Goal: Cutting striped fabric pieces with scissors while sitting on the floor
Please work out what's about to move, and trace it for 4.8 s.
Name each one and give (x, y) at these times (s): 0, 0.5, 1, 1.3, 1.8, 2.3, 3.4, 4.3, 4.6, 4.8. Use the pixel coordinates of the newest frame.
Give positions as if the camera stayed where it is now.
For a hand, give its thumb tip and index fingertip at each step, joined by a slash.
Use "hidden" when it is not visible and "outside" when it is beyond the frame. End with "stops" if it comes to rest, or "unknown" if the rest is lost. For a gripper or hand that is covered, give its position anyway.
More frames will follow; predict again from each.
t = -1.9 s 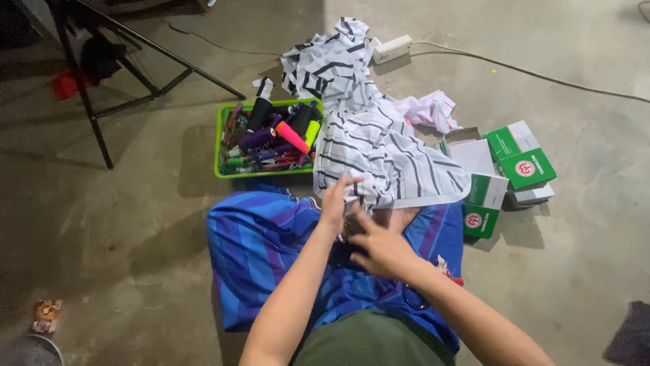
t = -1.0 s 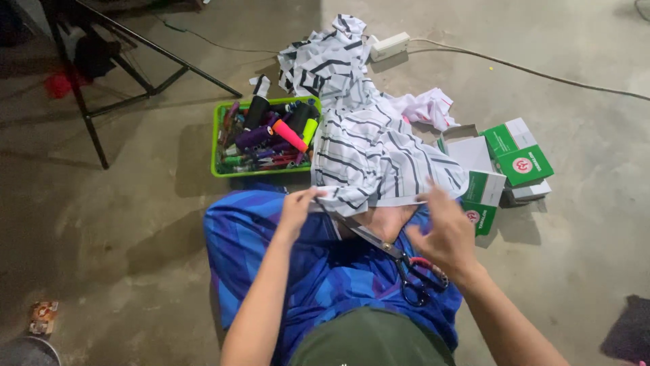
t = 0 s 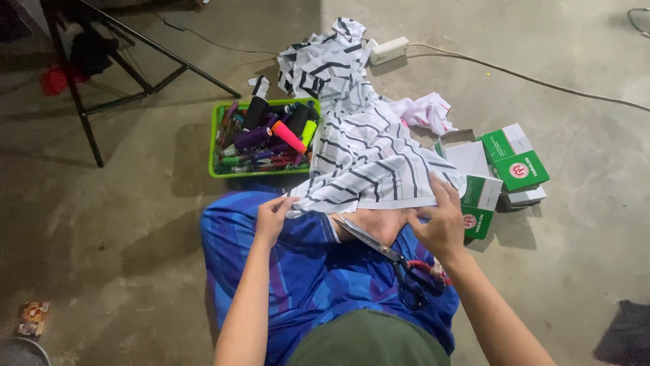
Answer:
white fabric piece with black stripes: (374, 163) (374, 163) (373, 165) (369, 162) (379, 196) (387, 191) (376, 202) (371, 210) (373, 181) (405, 63)
left hand: (293, 197)/(297, 196) (294, 197)/(297, 196) (290, 206)/(297, 195) (263, 161)/(279, 152) (335, 201)/(334, 179) (364, 285)/(371, 213) (294, 228)/(298, 213) (273, 245)/(281, 245) (274, 132)/(290, 127) (268, 27)/(270, 5)
right hand: (417, 210)/(419, 206) (413, 228)/(402, 220) (428, 196)/(432, 180) (492, 149)/(484, 143) (380, 261)/(376, 239) (338, 235)/(339, 233) (428, 245)/(440, 205) (462, 245)/(449, 224) (493, 134)/(495, 124) (568, 61)/(582, 16)

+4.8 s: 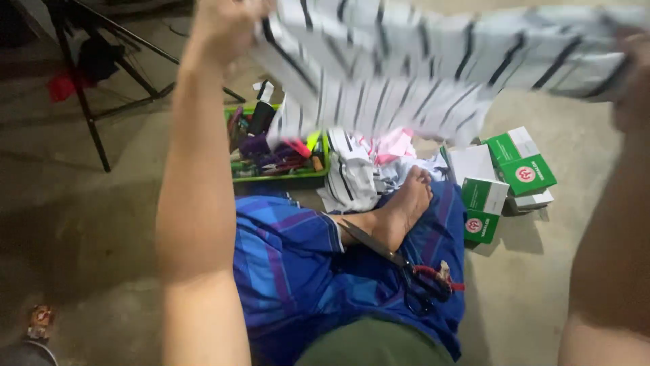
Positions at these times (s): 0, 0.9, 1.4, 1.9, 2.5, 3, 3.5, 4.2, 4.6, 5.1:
white fabric piece with black stripes: (411, 66) (383, 162) (391, 156) stops
large tailor scissors: (401, 263) (401, 263) (401, 263) (395, 257) (398, 258) (403, 255) (376, 241) (369, 253) (360, 252) (359, 249)
left hand: (274, 32)/(277, 11) (301, 177)/(311, 178) (312, 207)/(326, 193) (312, 206)/(323, 190) (317, 199)/(323, 191) (315, 207)/(327, 185) (329, 187)/(331, 169) (337, 189)/(333, 161) (339, 197)/(329, 163) (343, 204)/(329, 164)
right hand: (578, 63)/(593, 17) (493, 157)/(487, 150) (467, 218)/(461, 199) (420, 289)/(415, 259) (427, 283)/(417, 272) (420, 301)/(420, 278) (397, 272)/(376, 257) (390, 281)/(365, 265) (374, 279)/(361, 250) (374, 280)/(365, 252)

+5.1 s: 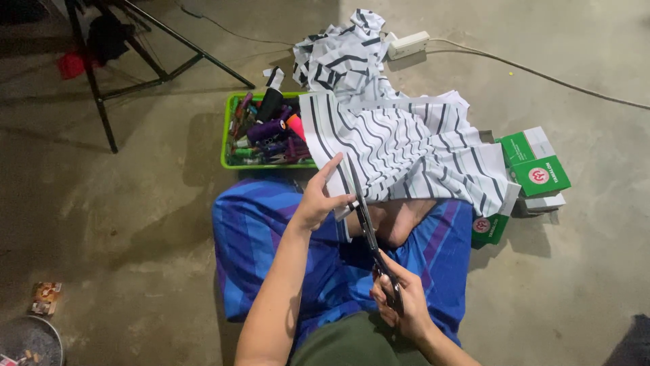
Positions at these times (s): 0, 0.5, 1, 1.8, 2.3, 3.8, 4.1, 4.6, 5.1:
left hand: (354, 198)/(342, 156) (355, 199)/(343, 156) (355, 201)/(344, 159) (346, 180)/(345, 153) (345, 178)/(338, 149) (357, 197)/(347, 152) (354, 192)/(347, 153) stops

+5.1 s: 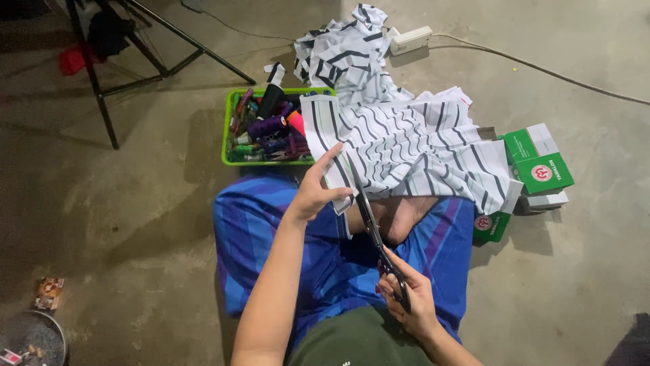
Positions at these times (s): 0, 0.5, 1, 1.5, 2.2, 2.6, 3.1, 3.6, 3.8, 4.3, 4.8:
left hand: (352, 191)/(343, 147) (345, 173)/(346, 151) (352, 187)/(343, 143) (353, 189)/(345, 148) (341, 165)/(341, 150) (339, 159)/(346, 152) (350, 177)/(345, 143) (357, 187)/(347, 144) (357, 189)/(347, 145) (345, 170)/(347, 152) (353, 188)/(345, 146)

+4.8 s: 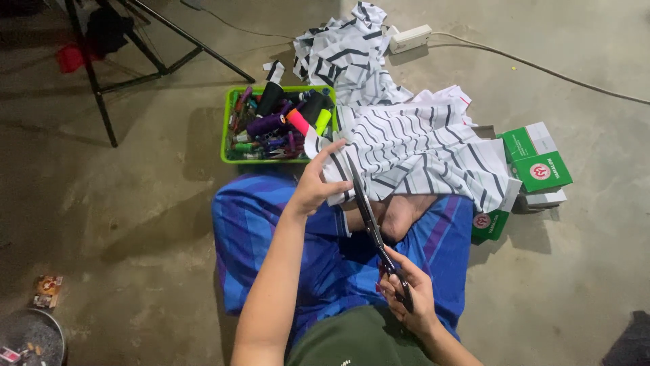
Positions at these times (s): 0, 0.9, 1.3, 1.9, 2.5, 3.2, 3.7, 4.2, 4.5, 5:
left hand: (352, 185)/(344, 144) (355, 192)/(347, 146) (344, 170)/(348, 147) (352, 187)/(345, 144) (358, 190)/(350, 145) (347, 167)/(350, 147) (352, 178)/(345, 140) (356, 186)/(346, 140) stops

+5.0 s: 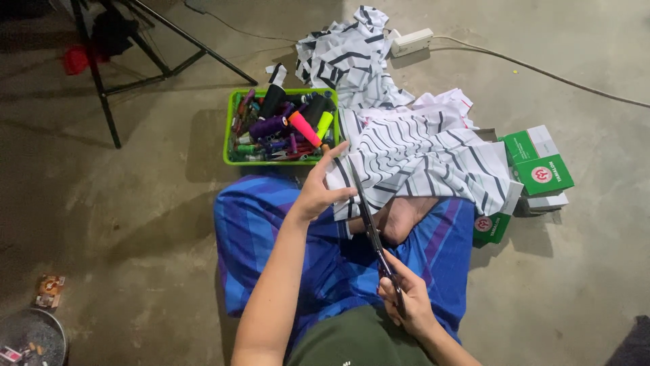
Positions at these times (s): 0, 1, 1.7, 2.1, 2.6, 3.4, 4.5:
left hand: (357, 191)/(348, 145) (354, 188)/(347, 145) (357, 191)/(349, 145) (350, 179)/(351, 151) (341, 166)/(345, 154) (356, 187)/(349, 144) (349, 178)/(343, 142)

